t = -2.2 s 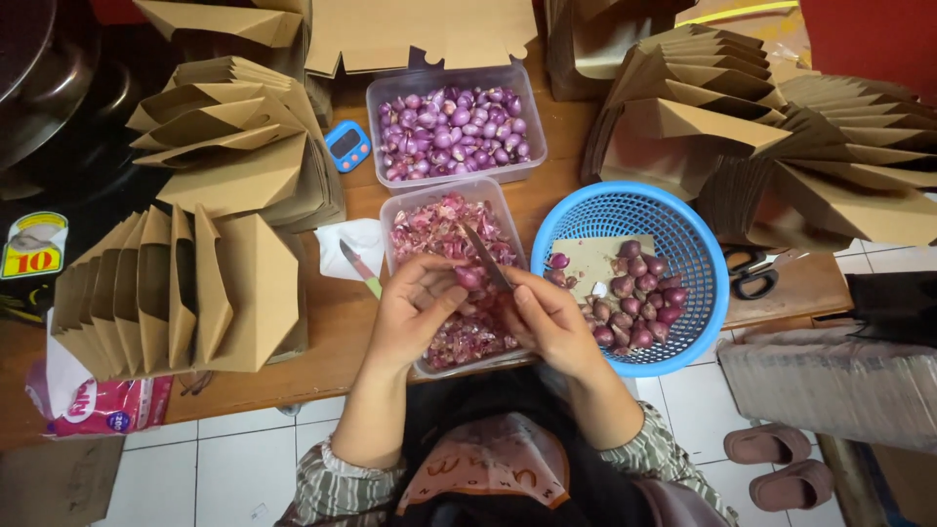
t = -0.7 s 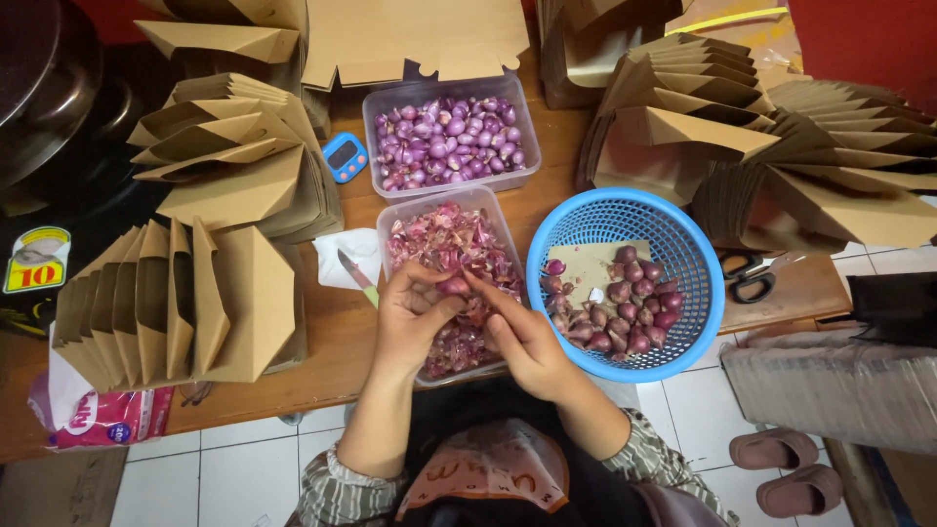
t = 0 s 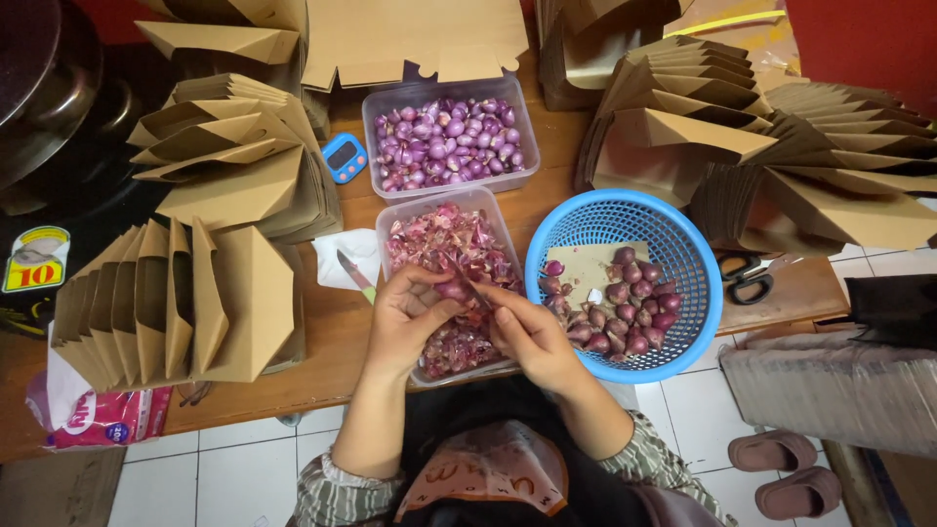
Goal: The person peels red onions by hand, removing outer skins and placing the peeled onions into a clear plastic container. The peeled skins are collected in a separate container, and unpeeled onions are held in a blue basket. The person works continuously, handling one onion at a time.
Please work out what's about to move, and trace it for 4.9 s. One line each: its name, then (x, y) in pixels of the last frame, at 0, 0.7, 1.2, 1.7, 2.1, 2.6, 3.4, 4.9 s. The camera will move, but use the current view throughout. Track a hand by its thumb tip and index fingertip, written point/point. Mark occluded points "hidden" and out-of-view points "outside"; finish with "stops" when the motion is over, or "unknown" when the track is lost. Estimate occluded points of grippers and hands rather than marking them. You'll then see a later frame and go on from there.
red-handled paring knife: (482, 299) (480, 294) (478, 298) (480, 294) (476, 291) (487, 273) (481, 287) (466, 304)
left hand: (455, 300)/(440, 276) (454, 301)/(440, 276) (454, 299)/(444, 273) (459, 299)/(447, 267) (452, 295)/(446, 257) (444, 302)/(439, 268) (445, 302)/(432, 266) (453, 312)/(436, 284)
right hand: (503, 312)/(473, 292) (507, 311)/(478, 289) (499, 316)/(470, 290) (500, 318)/(474, 293) (493, 311)/(469, 286) (512, 297)/(485, 273) (498, 305)/(469, 275) (483, 329)/(457, 296)

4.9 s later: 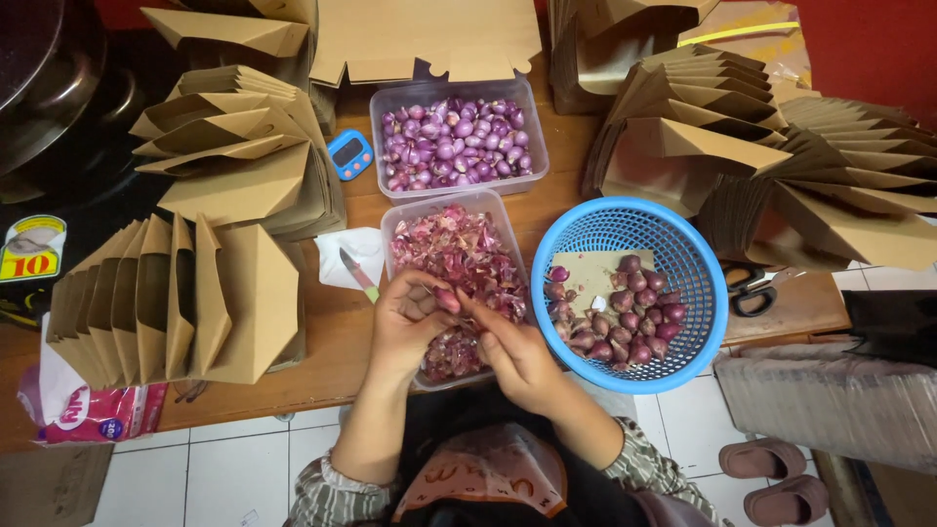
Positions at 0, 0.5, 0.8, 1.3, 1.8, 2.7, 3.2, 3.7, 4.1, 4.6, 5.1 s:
right hand: (490, 335)/(464, 301) (487, 332)/(459, 303) (485, 322)/(458, 298) (493, 319)/(467, 291) (497, 317)/(469, 290) (489, 332)/(460, 301) (493, 334)/(466, 304) (493, 331)/(466, 303) (491, 333)/(466, 301) (492, 335)/(465, 305) (506, 320)/(477, 300)

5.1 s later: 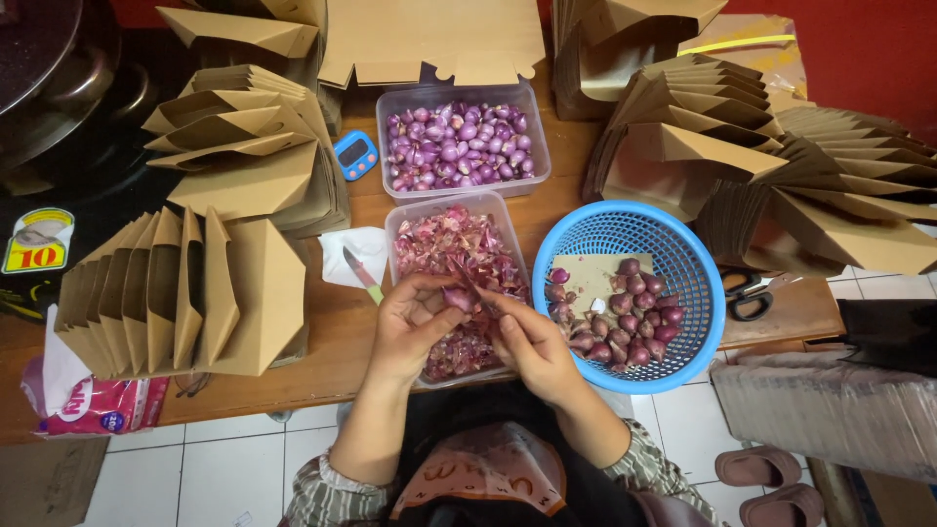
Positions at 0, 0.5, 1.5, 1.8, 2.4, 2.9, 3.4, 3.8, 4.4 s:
red-handled paring knife: (480, 297) (477, 305) (497, 282) (492, 297) (473, 306) (512, 292) (473, 292) (484, 293) (479, 287)
left hand: (460, 312)/(448, 280) (456, 311)/(447, 281) (448, 312)/(446, 279) (450, 307)/(443, 280) (458, 313)/(439, 289) (453, 301)/(438, 280) (460, 298)/(434, 296) (473, 301)/(447, 304) (464, 309)/(455, 286)
right hand: (509, 319)/(481, 299) (499, 328)/(472, 301) (520, 308)/(494, 283) (500, 322)/(482, 285) (496, 325)/(472, 298) (516, 300)/(497, 282) (499, 314)/(472, 275) (497, 306)/(476, 281) (508, 304)/(494, 305)

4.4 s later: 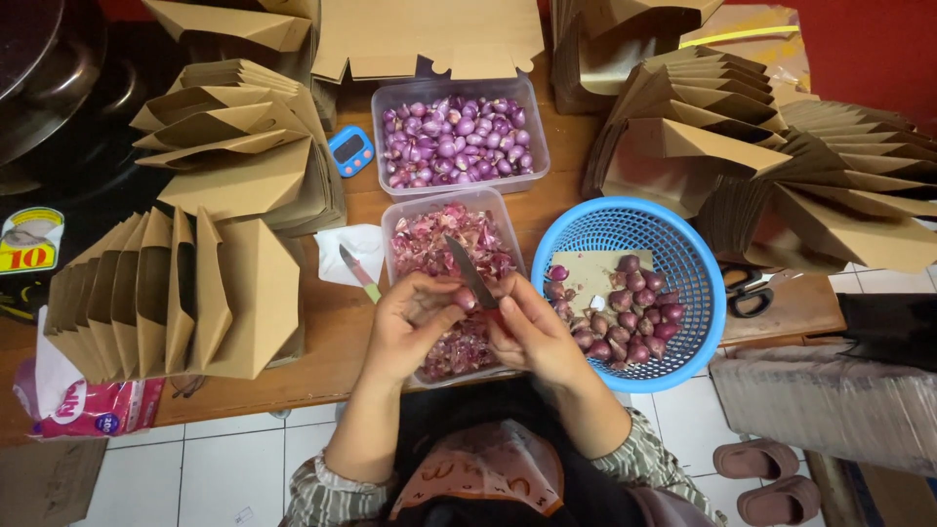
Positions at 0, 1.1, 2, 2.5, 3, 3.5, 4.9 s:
small red onion: (464, 299) (451, 287) (450, 288) (450, 285) (451, 286) (452, 289) (453, 294)
red-handled paring knife: (477, 285) (521, 270) (472, 298) (470, 296) (470, 297) (478, 296) (482, 297)
left hand: (462, 307)/(453, 284) (454, 297)/(446, 261) (453, 303)/(445, 280) stops
right hand: (507, 302)/(492, 303) (542, 285)/(527, 271) (493, 317)/(463, 289) (491, 320)/(461, 286) (490, 315)/(460, 285) (495, 314)/(469, 292) (499, 309)/(470, 283)

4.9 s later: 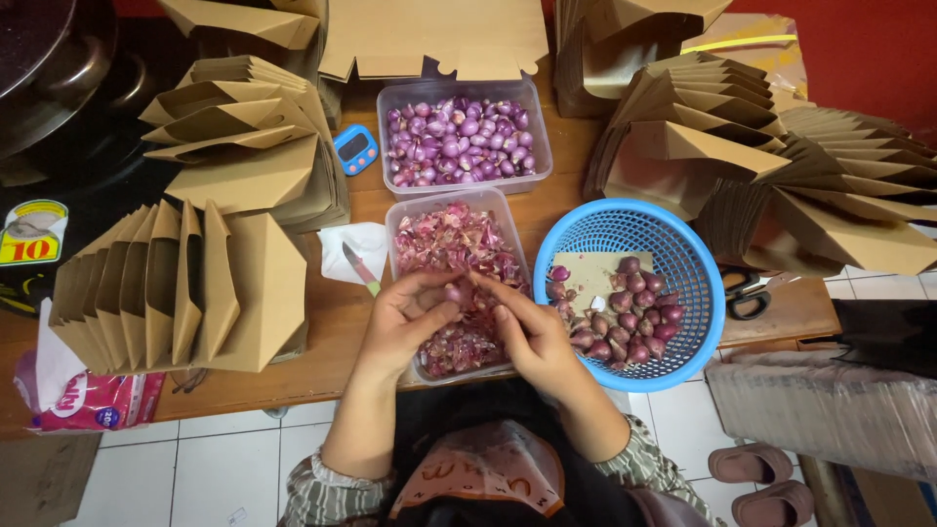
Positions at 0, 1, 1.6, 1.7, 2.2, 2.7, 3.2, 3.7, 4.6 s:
red-handled paring knife: (485, 296) (476, 294) (473, 295) (484, 290) (470, 297) (464, 306) (469, 294) (492, 274) (477, 297)
left hand: (457, 310)/(454, 277) (455, 301)/(445, 274) (454, 302)/(443, 278) (450, 300)/(446, 271) (443, 295)/(434, 276) (444, 299)/(429, 280) (449, 309)/(437, 282) (452, 310)/(442, 280) (448, 303)/(438, 270)
right hand: (501, 308)/(473, 281) (488, 307)/(455, 273) (494, 309)/(462, 277) (497, 300)/(467, 267) (495, 320)/(463, 293) (489, 326)/(460, 296) (495, 311)/(465, 293) (517, 293)/(498, 268) (492, 308)/(461, 284)

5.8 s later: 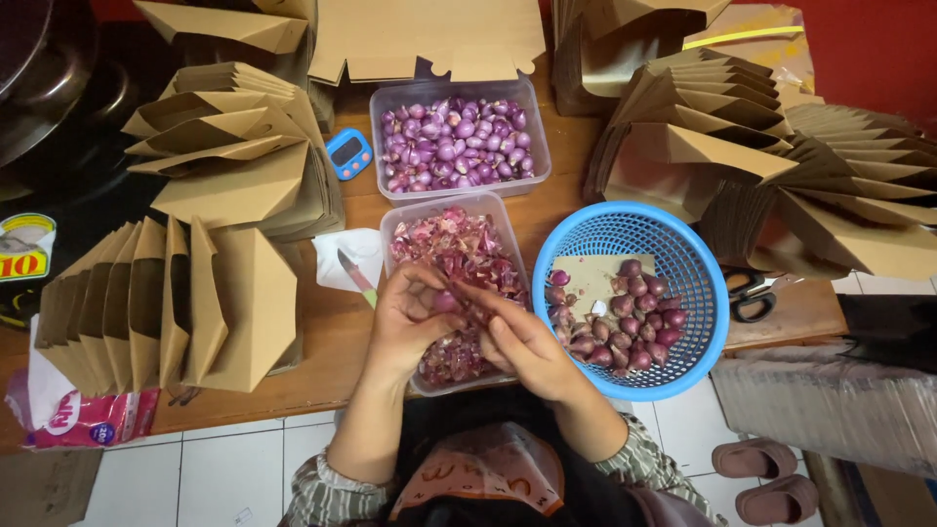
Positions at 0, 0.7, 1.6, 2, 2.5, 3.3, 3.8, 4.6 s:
small red onion: (445, 302) (442, 297) (455, 332) (443, 334) (442, 293) (451, 299) stops
red-handled paring knife: (467, 299) (474, 288) (477, 295) (480, 291) (483, 279) (467, 300) (486, 302) (482, 303)
left hand: (464, 318)/(433, 288) (466, 314)/(434, 283) (473, 350)/(469, 312) (461, 364)/(452, 320) (448, 308)/(442, 278) (448, 312)/(440, 288) (449, 317)/(448, 287) (442, 311)/(444, 284)
right hand: (499, 319)/(465, 289) (502, 310)/(472, 284) (466, 340)/(464, 289) (469, 333)/(470, 285) (463, 307)/(470, 263) (494, 321)/(463, 297) (508, 312)/(480, 291) (497, 317)/(471, 289)

